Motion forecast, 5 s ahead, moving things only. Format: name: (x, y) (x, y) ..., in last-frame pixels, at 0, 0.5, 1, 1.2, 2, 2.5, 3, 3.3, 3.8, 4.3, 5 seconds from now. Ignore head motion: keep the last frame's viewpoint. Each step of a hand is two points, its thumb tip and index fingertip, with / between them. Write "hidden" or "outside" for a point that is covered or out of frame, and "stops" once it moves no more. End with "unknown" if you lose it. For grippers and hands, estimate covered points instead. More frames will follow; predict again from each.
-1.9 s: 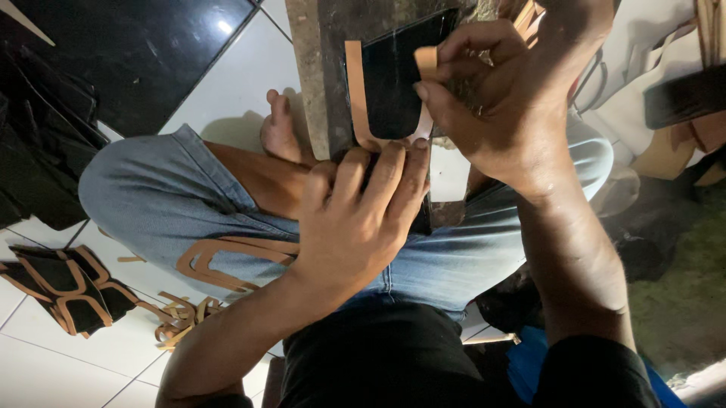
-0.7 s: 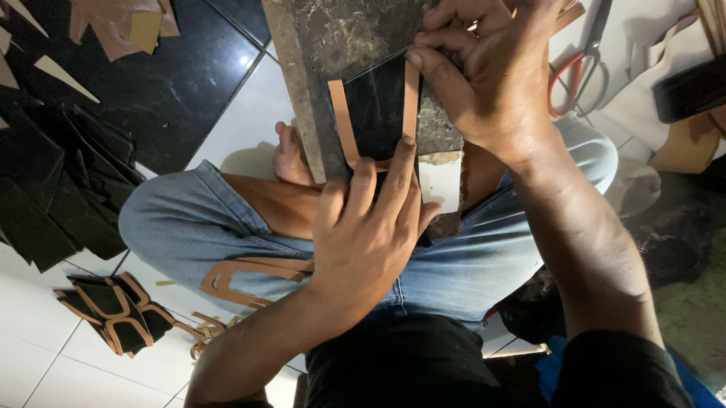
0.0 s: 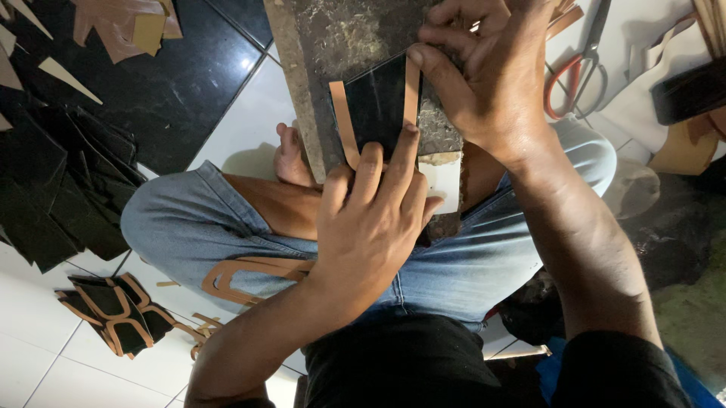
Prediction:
long tan U-shaped leather strip: (383, 165) (381, 165) (386, 154) (374, 152) (372, 138) (381, 146) (380, 143) (377, 150) (378, 144) (378, 144) (367, 103)
left hand: (440, 197)/(398, 187) (435, 199)/(403, 176) (343, 92)/(324, 61) (341, 70)/(317, 60) (339, 55)/(329, 63) (338, 146)/(322, 120) (338, 138)/(321, 129) (337, 136)/(321, 110) (355, 171)/(347, 159) (364, 183)/(344, 156) (421, 276)/(403, 186)
right hand: (426, 45)/outside (423, 89)/(479, 13) (403, 144)/(435, 92) (373, 149)/(383, 94) (360, 151)/(340, 91) (398, 125)/(427, 66) (399, 137)/(437, 72) (394, 132)/(425, 43) (405, 157)/(394, 129) (403, 160)/(398, 136) (431, 329)/(482, 327)

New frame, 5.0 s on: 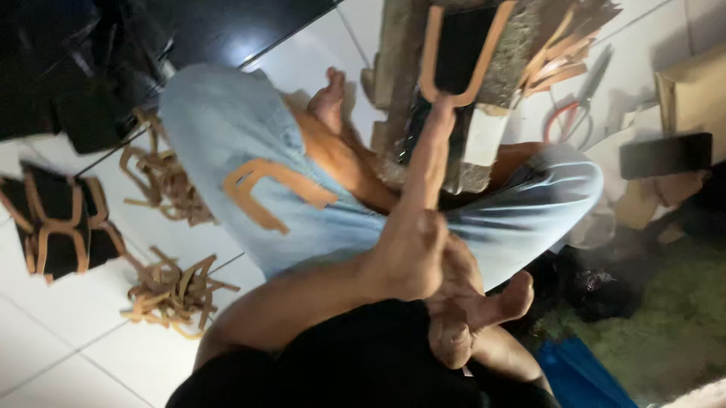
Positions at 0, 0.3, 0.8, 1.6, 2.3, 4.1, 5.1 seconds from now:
tan U-shaped leather strip: hidden hidden hidden (133, 165) (176, 182) outside outside
left hand: (494, 207)/(485, 141) (516, 235)/(500, 165) (301, 240)/(296, 227) (118, 203)/(125, 200) (150, 180)/(165, 174) unknown
right hand: (472, 271)/(536, 258) (462, 314)/(504, 298) (525, 222)/(551, 199) (495, 199)/(499, 179) (505, 214)/(512, 189) (540, 213)/(542, 200) (532, 194)/(539, 181)

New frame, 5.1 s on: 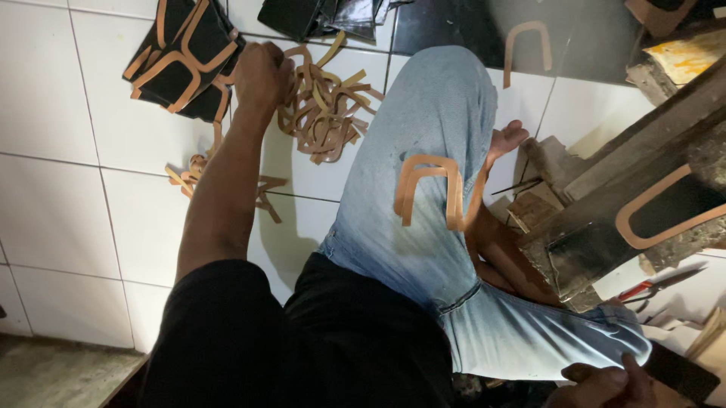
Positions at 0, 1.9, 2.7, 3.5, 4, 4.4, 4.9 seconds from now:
short tan U-shaped leather strip: hidden hidden (325, 45) (635, 268) (666, 262) (609, 273) (620, 261)
tan U-shaped leather strip: (295, 53) hidden (537, 58) stops
left hand: (286, 58)/(277, 60) outside (330, 42)/(315, 40) (691, 285)/(688, 284) (681, 269)/(681, 260) (581, 270)/(599, 245) (593, 262)/(605, 239)
right hand: (620, 358)/(626, 350) (642, 380)/(641, 375) (639, 376)/(648, 368) (666, 337)/outside (648, 313)/(703, 298) (594, 311)/(645, 302) (604, 302)/(651, 298)

